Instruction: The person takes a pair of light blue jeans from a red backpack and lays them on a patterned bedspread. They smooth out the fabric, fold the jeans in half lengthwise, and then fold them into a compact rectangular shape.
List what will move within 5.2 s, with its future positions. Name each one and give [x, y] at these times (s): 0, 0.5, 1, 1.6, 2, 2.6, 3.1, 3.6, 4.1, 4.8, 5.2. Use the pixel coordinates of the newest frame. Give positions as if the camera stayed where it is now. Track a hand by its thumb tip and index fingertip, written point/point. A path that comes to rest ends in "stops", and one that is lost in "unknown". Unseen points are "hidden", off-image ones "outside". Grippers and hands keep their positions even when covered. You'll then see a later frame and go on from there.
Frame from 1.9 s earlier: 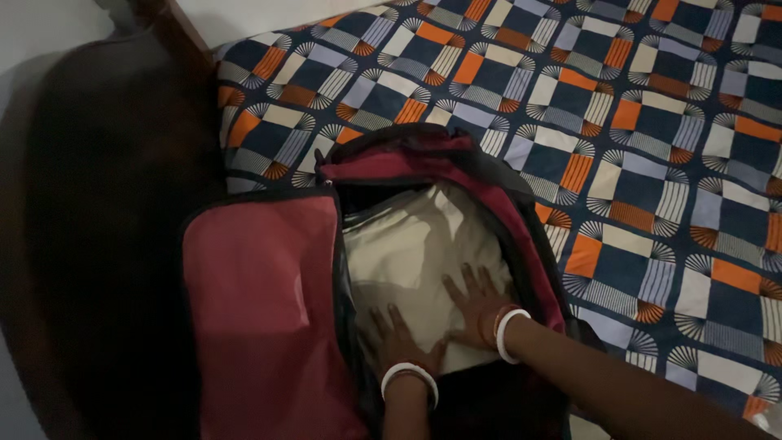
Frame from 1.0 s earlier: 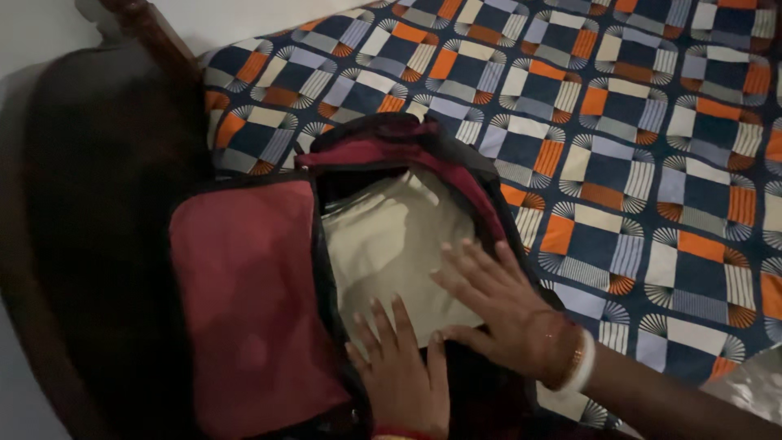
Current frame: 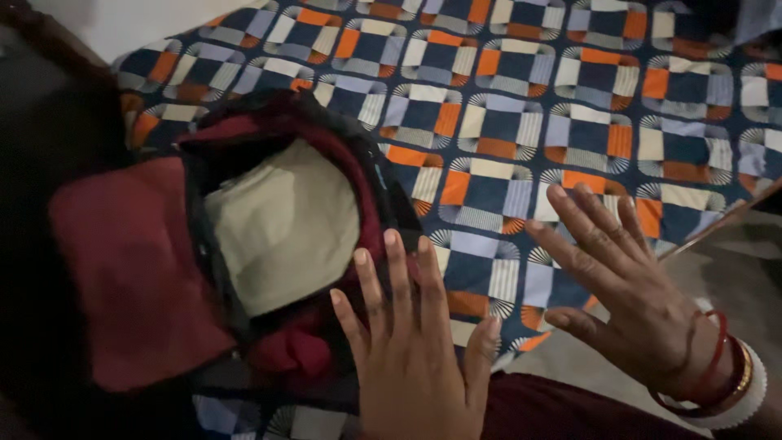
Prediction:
left hand: [490, 315]/[416, 248] [519, 313]/[443, 237] [545, 317]/[469, 234] [540, 311]/[467, 227] [556, 312]/[479, 226] [553, 298]/[482, 218] [545, 292]/[474, 213] [541, 290]/[476, 213] [530, 284]/[472, 204] [522, 287]/[465, 218] [520, 287]/[464, 217]
right hand: [540, 326]/[533, 230] [577, 327]/[580, 228] [596, 345]/[604, 243] [642, 331]/[666, 238] [637, 330]/[661, 237] [645, 323]/[676, 231] [641, 311]/[670, 219] [643, 307]/[675, 216] [642, 309]/[672, 223] [630, 305]/[654, 221] [634, 294]/[657, 213]

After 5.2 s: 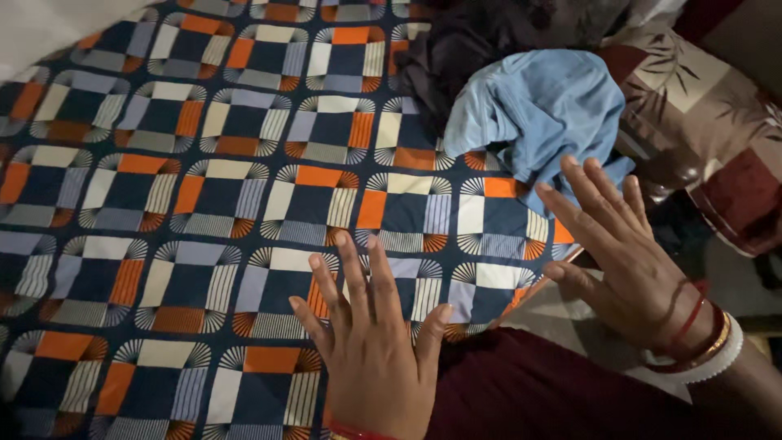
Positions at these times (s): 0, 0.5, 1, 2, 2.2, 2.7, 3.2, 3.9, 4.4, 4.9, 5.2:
light blue jeans: [545, 117] [545, 117] [545, 117] [545, 117] [615, 58] [609, 35] [607, 36] outside [528, 52] [502, 93] [495, 85]
left hand: [443, 303]/[368, 245] [450, 295]/[374, 240] [496, 225]/[433, 179] [542, 156]/[510, 140] [546, 151]/[513, 141] [552, 145]/[525, 137] [556, 131]/[520, 133] [508, 135]/[508, 137] [460, 150]/[459, 145] [437, 176]/[437, 165] [434, 167]/[437, 159]
right hand: [543, 272]/[542, 190] [545, 260]/[542, 179] [579, 200]/[578, 129] [591, 123]/[603, 89] [581, 114]/[595, 77] [568, 108]/[581, 57] [566, 116]/[575, 97] [575, 130]/[579, 107] [543, 146]/[537, 122] [520, 184]/[513, 160] [522, 182]/[512, 148]

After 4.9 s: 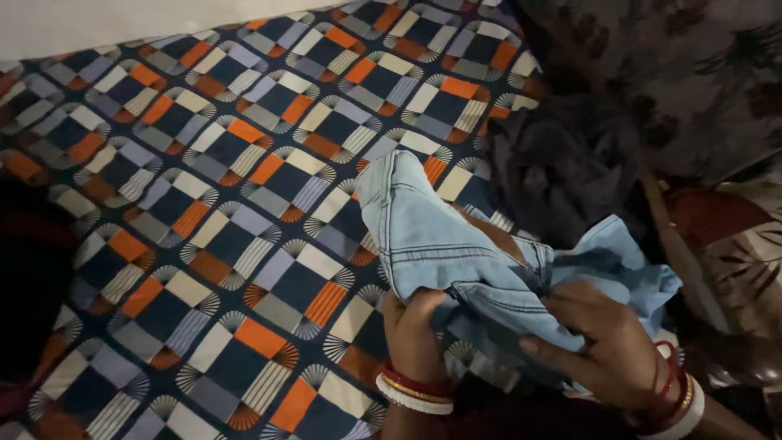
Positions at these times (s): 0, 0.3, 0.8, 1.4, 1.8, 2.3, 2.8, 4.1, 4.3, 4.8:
light blue jeans: [483, 275] [482, 258] [458, 249] [375, 293] [347, 325] [364, 335] [372, 326] [378, 339] [369, 350] [343, 324]
left hand: [432, 293]/[440, 278] [429, 284]/[437, 276] [372, 287]/[364, 251] [316, 342]/[302, 324] [288, 347]/[282, 331] [292, 340]/[283, 316] [326, 341]/[315, 310] [339, 377]/[349, 328] [331, 382]/[342, 337] [298, 337]/[288, 307]
right hand: [525, 343]/[529, 309] [524, 346]/[529, 300] [542, 356]/[522, 303] [479, 283]/[466, 247] [464, 297]/[454, 250] [492, 356]/[474, 302] [508, 383]/[493, 364] [421, 302]/[406, 286] [422, 308]/[412, 294] [443, 275]/[430, 240]

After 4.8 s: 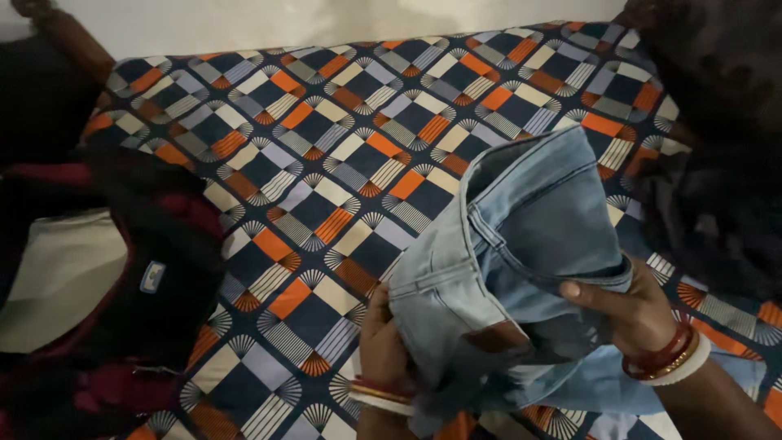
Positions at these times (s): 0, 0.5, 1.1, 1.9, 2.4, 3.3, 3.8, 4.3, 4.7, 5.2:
light blue jeans: [519, 287] [524, 305] [499, 352] [441, 358] [453, 359] [460, 370] [436, 358] [408, 356] [414, 358] [413, 361]
left hand: [409, 307]/[405, 278] [455, 357]/[424, 340] [436, 369]/[400, 371] outside outside outside outside outside outside outside/[380, 435]
right hand: [572, 286]/[560, 253] [563, 293]/[553, 278] [491, 315]/[475, 291] [392, 285]/[388, 273] [488, 313]/[480, 280] [569, 352]/[574, 329] [508, 241]/[504, 239] [424, 204]/[418, 194] [443, 278]/[436, 255] [488, 345]/[455, 345]

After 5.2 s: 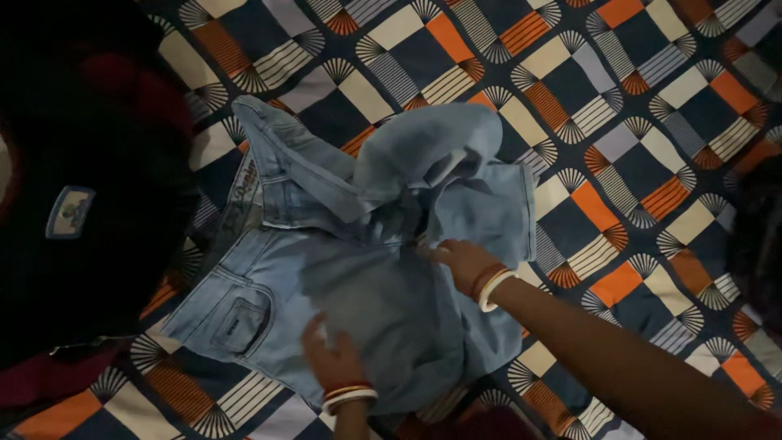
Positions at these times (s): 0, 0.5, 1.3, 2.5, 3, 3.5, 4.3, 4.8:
light blue jeans: [379, 257] [390, 247] [394, 246] [401, 234] [393, 232] [380, 223] [395, 215] [388, 213]
left hand: [337, 335]/[318, 317] [398, 283]/[402, 270] [427, 244]/[427, 246] [384, 190]/[383, 176] [278, 219]/[245, 215] [224, 194]/[198, 190] [234, 301]/[202, 306] [205, 292]/[182, 297]
right hand: [466, 270]/[431, 257] [548, 301]/[545, 288] [518, 330]/[509, 330] [544, 262]/[550, 261] [536, 279]/[544, 270] [534, 279]/[540, 270] [468, 338]/[466, 330] [460, 356]/[455, 344]

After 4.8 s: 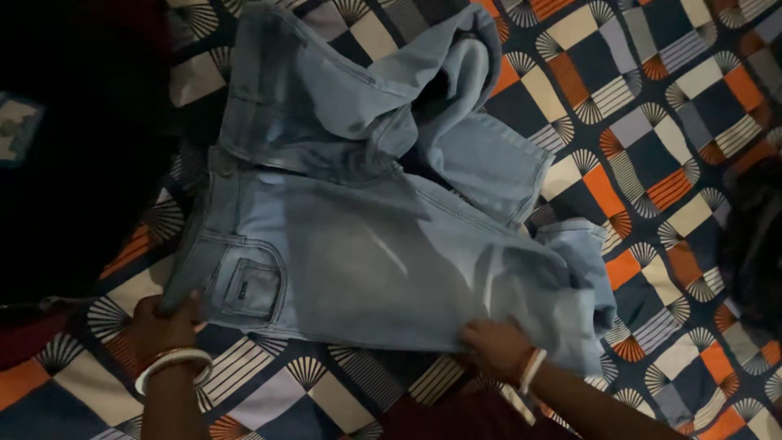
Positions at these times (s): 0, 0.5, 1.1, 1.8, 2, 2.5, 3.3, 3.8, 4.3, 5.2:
light blue jeans: [397, 202] [404, 192] [388, 198] [376, 212] [375, 212] [372, 198] [402, 197] [401, 203] [411, 213] [429, 214]
left hand: [194, 290]/[167, 295] [356, 314]/[343, 315] [357, 324]/[357, 343] [353, 324]/[354, 336] [366, 318]/[344, 323] [400, 316]/[379, 327] [459, 314]/[450, 317] [479, 313]/[471, 315] [496, 322]/[481, 319] [515, 322]/[500, 324]
right hand: [471, 352]/[465, 339] [456, 314]/[446, 297] [439, 267]/[438, 230] [436, 268]/[433, 234] [433, 270]/[431, 235] [425, 259]/[419, 226] [460, 251]/[446, 217] [512, 228]/[498, 199] [539, 245]/[527, 239] [545, 227]/[539, 212]

